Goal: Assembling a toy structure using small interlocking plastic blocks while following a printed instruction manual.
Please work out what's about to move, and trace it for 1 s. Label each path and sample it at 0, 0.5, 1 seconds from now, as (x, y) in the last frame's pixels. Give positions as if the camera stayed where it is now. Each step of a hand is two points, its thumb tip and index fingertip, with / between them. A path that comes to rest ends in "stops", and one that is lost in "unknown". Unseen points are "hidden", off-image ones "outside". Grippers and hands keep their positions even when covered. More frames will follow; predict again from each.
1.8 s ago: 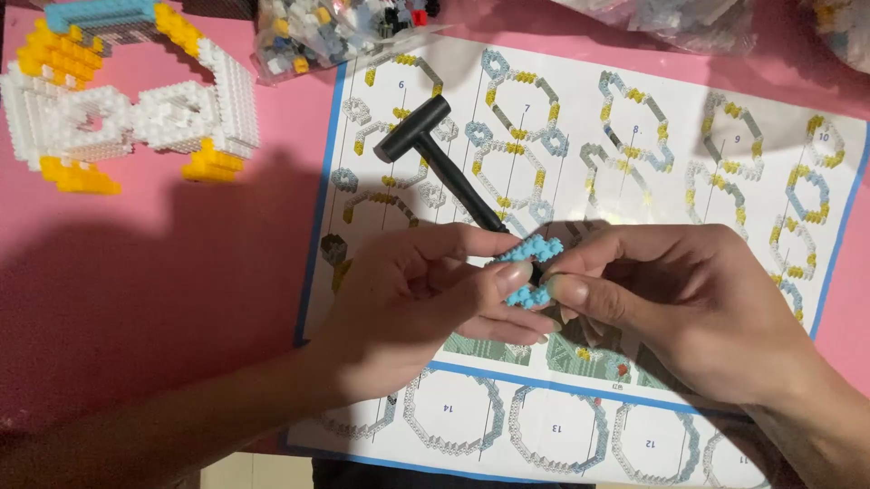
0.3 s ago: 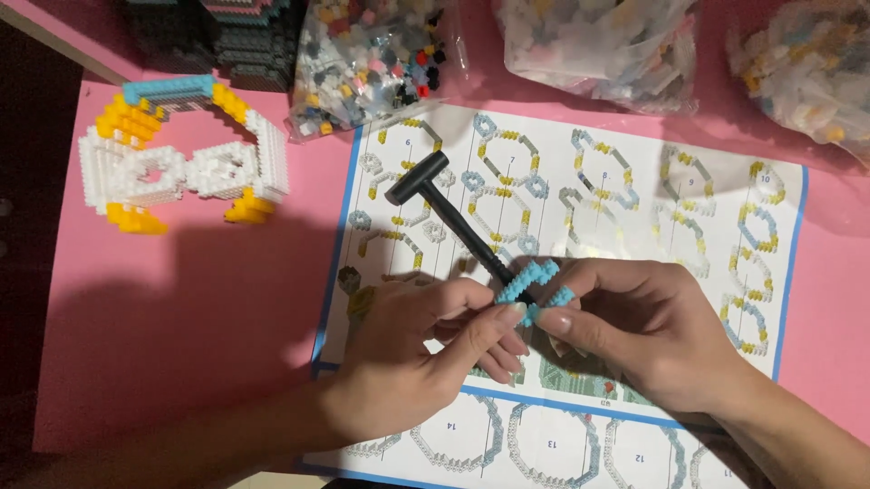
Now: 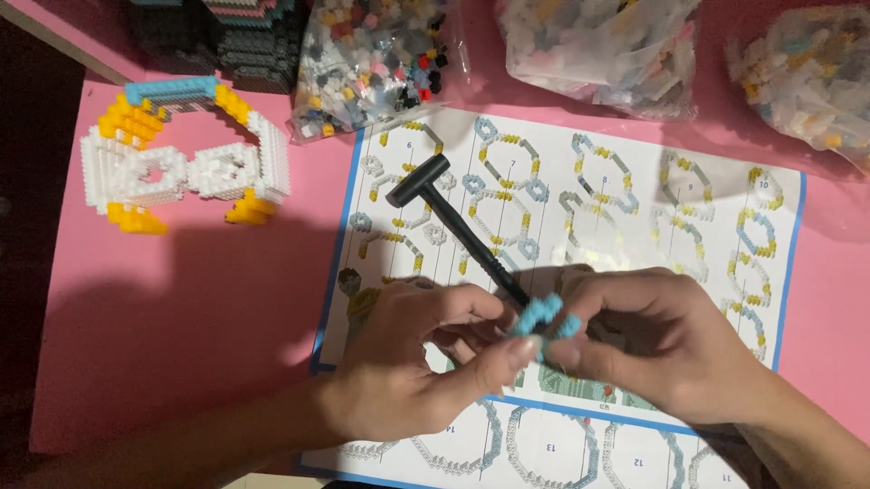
light blue U-shaped block assembly: (545, 323) (531, 336) (535, 328)
left hand: (528, 353)/(515, 334) (518, 355)/(513, 332) (535, 346)/(522, 315)
right hand: (555, 353)/(559, 360) (559, 332)/(559, 334) (560, 332)/(569, 341)

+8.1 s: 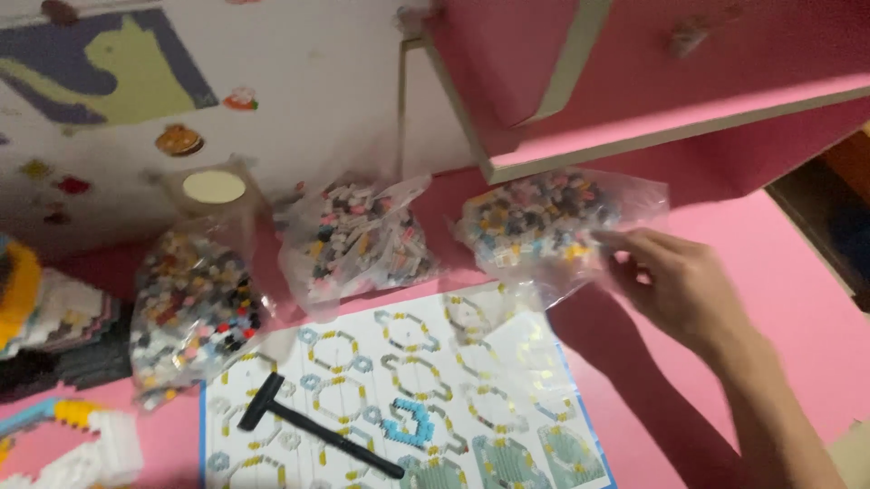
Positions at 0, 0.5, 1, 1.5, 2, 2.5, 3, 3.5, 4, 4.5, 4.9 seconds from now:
light blue U-shaped block assembly: (409, 422) (409, 422) (409, 422) (407, 420) (423, 461) outside outside outside outside stops
small light blue brick: hidden hidden hidden (358, 478) (351, 470) (354, 479) outside stops
clear bag of blue, yellow and white blocks: (546, 228) (414, 292) stops
right hand: (611, 261)/(602, 243) outside outside (399, 452)/(407, 394) (424, 486)/(407, 445) (415, 484)/(407, 487) (400, 486)/outside (401, 471)/(386, 475) (388, 478)/outside stops

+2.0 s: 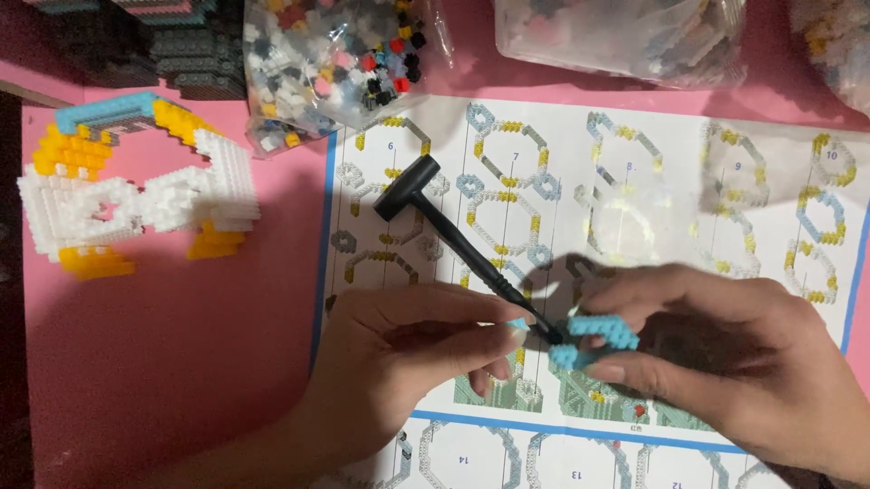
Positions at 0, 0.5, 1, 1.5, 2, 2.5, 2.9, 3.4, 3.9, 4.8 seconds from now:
light blue U-shaped block assembly: (595, 341) (582, 382) (585, 398) (586, 378) (572, 390) (567, 392) (564, 392) (558, 390) (551, 387) (537, 383)
small light blue brick: (519, 325) (525, 340) (538, 369) (535, 362) (536, 363) (537, 362) (535, 363) (534, 360) (530, 358) (526, 359)
left hand: (508, 344)/(519, 322) (509, 350)/(522, 326) (527, 373)/(537, 365) (518, 358)/(529, 355) (520, 360)/(521, 363) (520, 363)/(525, 362) (518, 363)/(526, 362) stops
right hand: (601, 377)/(591, 318) (599, 374)/(581, 370) (596, 379)/(574, 387) (592, 355)/(560, 347) (573, 357)/(566, 380) (569, 357)/(560, 378) (567, 357)/(562, 382) (567, 357)/(563, 379) (565, 360)/(557, 372) (557, 363)/(544, 361)

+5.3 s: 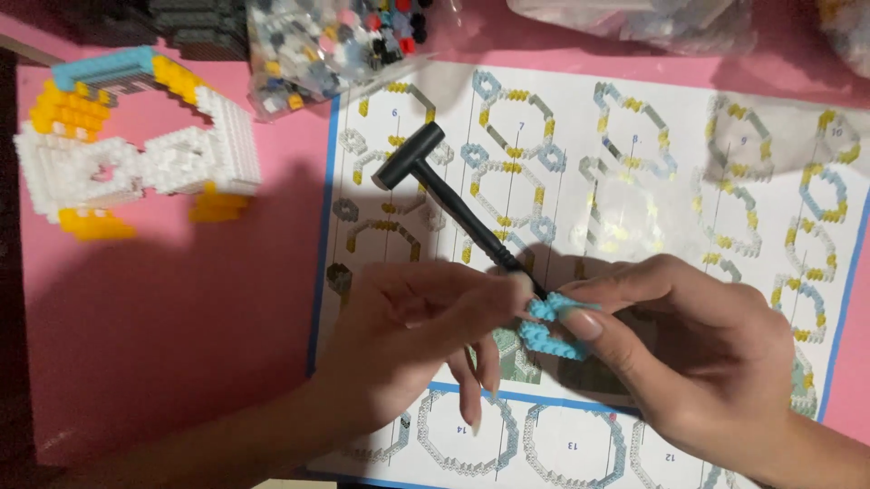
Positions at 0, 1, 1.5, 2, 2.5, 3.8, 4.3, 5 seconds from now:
light blue U-shaped block assembly: (557, 327) (565, 354) (572, 351) (571, 358) (614, 240) (607, 236) stops
left hand: (514, 298)/(530, 319) (559, 383)/(545, 354) (566, 378)/(553, 348) (564, 377)/(543, 361) (561, 345)/(520, 347) (574, 360)/(550, 353) (573, 381)/(579, 334) (535, 422)/(554, 382)
right hand: (578, 326)/(573, 304) (573, 364)/(566, 343) (578, 359)/(576, 336) (539, 399)/(590, 327) (587, 275)/(635, 200) (630, 394)/(583, 231) (675, 278)/(679, 203) (558, 321)/(573, 283)

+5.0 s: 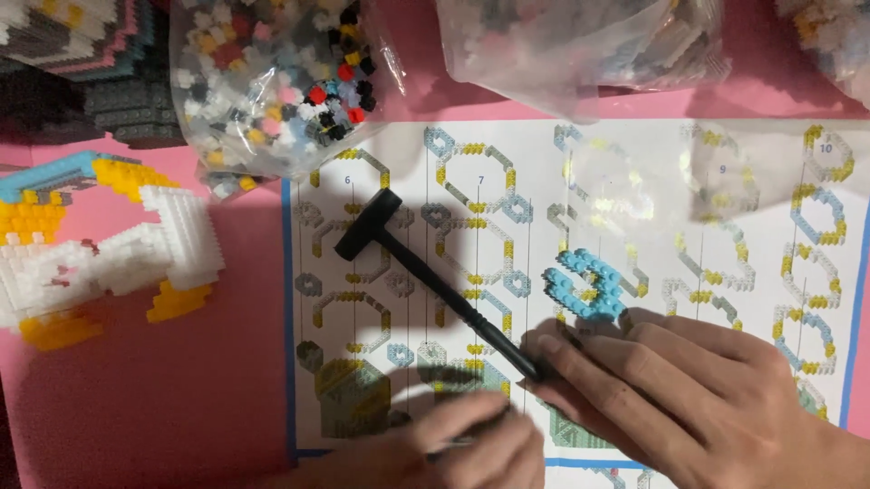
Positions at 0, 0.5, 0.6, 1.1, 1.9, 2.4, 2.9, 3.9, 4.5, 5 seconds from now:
left hand: outside/(543, 448) (546, 459)/(549, 374) (546, 462)/(545, 370) (542, 455)/(538, 365) (540, 453)/(532, 377) (541, 455)/(531, 372) (538, 457)/(532, 374) stops
right hand: (537, 390)/(548, 350) (578, 417)/(598, 391) (585, 437)/(621, 415) (668, 397)/(674, 363) (592, 345)/(616, 271) (621, 324)/(631, 301) (584, 352)/(620, 274) (662, 398)/(627, 343) (662, 391)/(632, 341) (660, 386)/(631, 339)

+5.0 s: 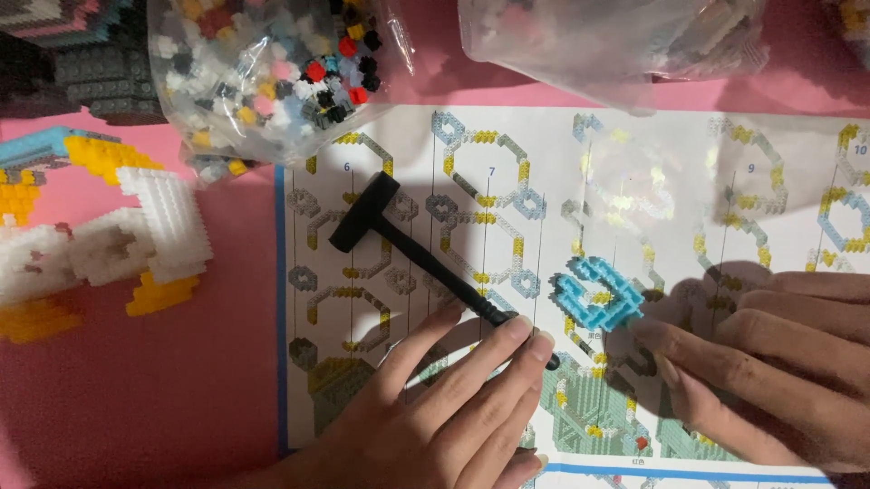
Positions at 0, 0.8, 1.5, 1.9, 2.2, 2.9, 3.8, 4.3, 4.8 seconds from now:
light blue U-shaped block assembly: (598, 293) (598, 293) (598, 293) (598, 293) (597, 295) (632, 283) (603, 288) (603, 284) (609, 281)
right hand: (676, 388)/(647, 338) (666, 386)/(642, 312) (671, 348)/(648, 307) (659, 346)/(641, 287) (648, 332)/(627, 271) (613, 317)/(676, 257) (599, 342)/(643, 250) (584, 373)/(618, 281) (622, 374)/(643, 311)

